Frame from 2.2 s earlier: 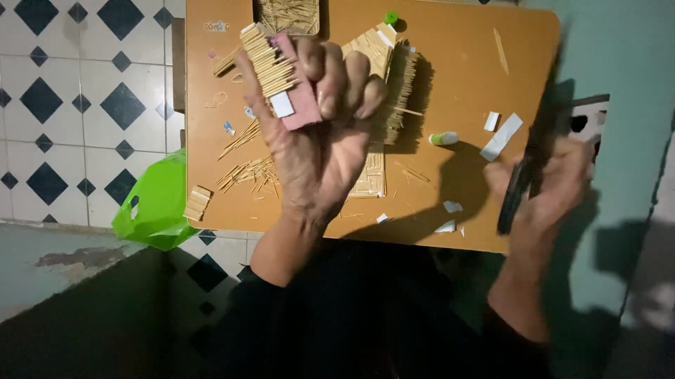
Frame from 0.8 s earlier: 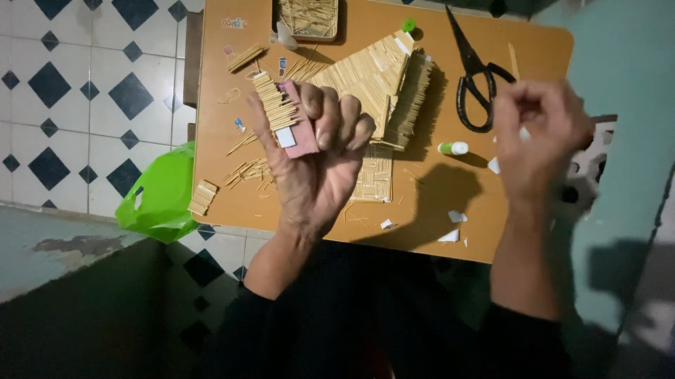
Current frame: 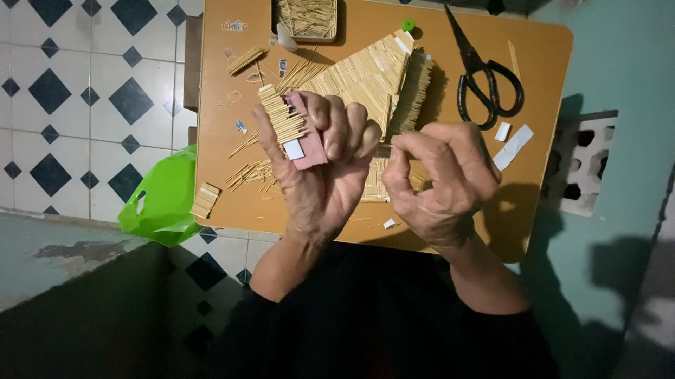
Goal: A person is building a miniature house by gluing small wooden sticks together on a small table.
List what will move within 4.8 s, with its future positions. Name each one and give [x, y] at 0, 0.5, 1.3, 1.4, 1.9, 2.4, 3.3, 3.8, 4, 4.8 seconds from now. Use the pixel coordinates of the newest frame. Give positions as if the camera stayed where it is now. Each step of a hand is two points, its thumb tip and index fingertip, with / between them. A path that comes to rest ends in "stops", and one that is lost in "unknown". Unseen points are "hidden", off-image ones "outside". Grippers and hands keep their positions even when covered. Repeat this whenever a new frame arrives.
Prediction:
green and white glue stick: [453, 146] [453, 146] [453, 146] [453, 146] [453, 146] [453, 146] [453, 146] [453, 140] [478, 148] [395, 203]
small stick panel with pink backing: [292, 128] [298, 129] [305, 124] [309, 115] [316, 126] [340, 147] [340, 151] [343, 152] [345, 155] [351, 171]
left hand: [254, 107]/[316, 132] [259, 106]/[322, 129] [267, 102]/[329, 126] [279, 91]/[330, 122] [281, 103]/[339, 129] [315, 131]/[360, 147] [308, 132]/[357, 151] [312, 132]/[360, 151] [312, 135]/[361, 154] [328, 156]/[368, 161]
right hand: [401, 145]/[400, 140] [403, 138]/[406, 143] [397, 147]/[400, 151] [399, 153]/[398, 162] [426, 131]/[423, 134] [506, 155]/[513, 152] [484, 153]/[477, 148] [448, 146]/[462, 134] [466, 152]/[483, 143] [382, 217]/[398, 185]

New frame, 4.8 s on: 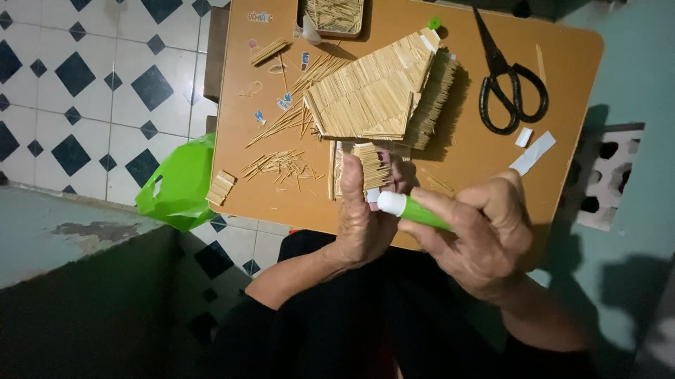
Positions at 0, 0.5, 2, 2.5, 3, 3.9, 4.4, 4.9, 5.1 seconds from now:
green and white glue stick: [417, 211] [398, 209] [396, 201] [395, 199] [399, 196] [408, 195] stops
small stick panel with pink backing: [371, 175] [370, 173] [371, 167] [371, 166] [374, 164] [382, 166] stops
left hand: [349, 158]/[390, 165] [345, 161]/[388, 168] [348, 154]/[384, 158] [349, 153]/[384, 155] [352, 152]/[387, 154] [360, 154]/[394, 153] stops
right hand: [400, 222]/[419, 191] [397, 208]/[407, 195] [395, 203]/[404, 186] [395, 197]/[403, 181] [394, 194]/[402, 178] [400, 201]/[407, 182] [405, 204]/[412, 182] stops

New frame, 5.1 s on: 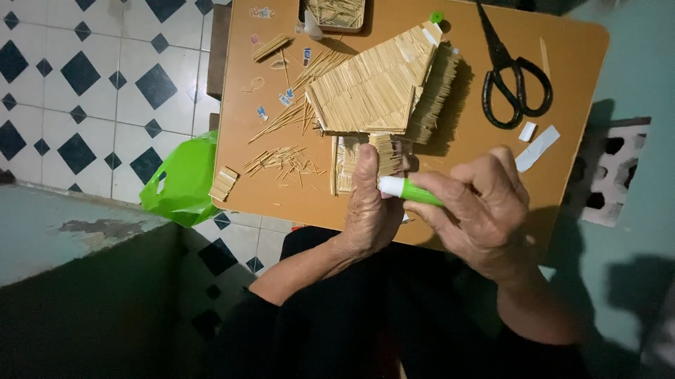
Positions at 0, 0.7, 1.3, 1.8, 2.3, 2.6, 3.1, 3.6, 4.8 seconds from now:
green and white glue stick: [416, 192] [518, 124] [483, 130] [485, 133] [480, 135] stops
small stick panel with pink backing: [388, 162] [370, 159] [372, 159] [365, 156] [351, 154] [354, 154] [362, 179] [370, 185] [379, 187]
short thin wooden stick: hidden hidden hidden hidden hidden hidden [403, 223] [377, 209] [378, 197]
left hand: [366, 148]/[400, 151] [337, 138]/[381, 138] [337, 135]/[382, 145] [329, 134]/[375, 146] [324, 137]/[361, 140] [328, 138]/[363, 139] [339, 158]/[379, 170] [344, 166]/[381, 170] [356, 170]/[393, 169]
right hand: [408, 197]/[415, 175] [502, 128]/[512, 114] [467, 136]/[484, 124] [468, 141]/[486, 125] [528, 180]/[517, 169] [491, 199]/[490, 184] [415, 230]/[418, 225] [385, 205]/[393, 200] [392, 208]/[377, 198]

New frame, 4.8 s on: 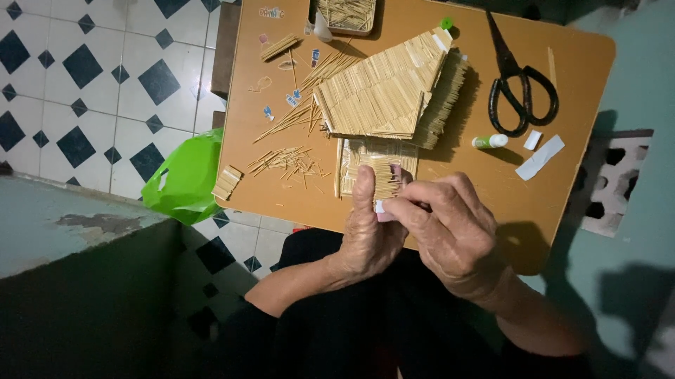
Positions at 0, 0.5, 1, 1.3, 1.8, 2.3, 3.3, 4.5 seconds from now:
left hand: [365, 172]/[402, 172] [369, 171]/[406, 170] [363, 167]/[400, 175] [364, 167]/[404, 175] [366, 170]/[406, 175] [371, 170]/[408, 179] [368, 174]/[411, 181] [364, 168]/[405, 186]
right hand: [402, 211]/[387, 201] [396, 213]/[384, 203] [407, 211]/[404, 203] [409, 214]/[400, 204] [407, 212]/[396, 202] [404, 214]/[396, 205] [415, 202]/[415, 200] [407, 206]/[411, 204]

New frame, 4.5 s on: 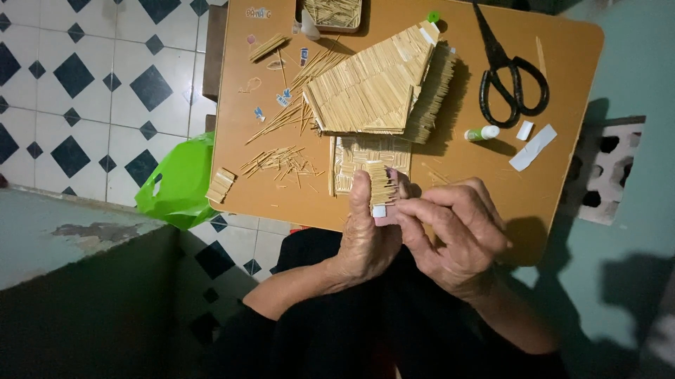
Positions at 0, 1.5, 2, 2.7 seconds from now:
left hand: [354, 169]/[396, 185] [362, 169]/[409, 179] [357, 176]/[422, 205] [365, 177]/[416, 176]

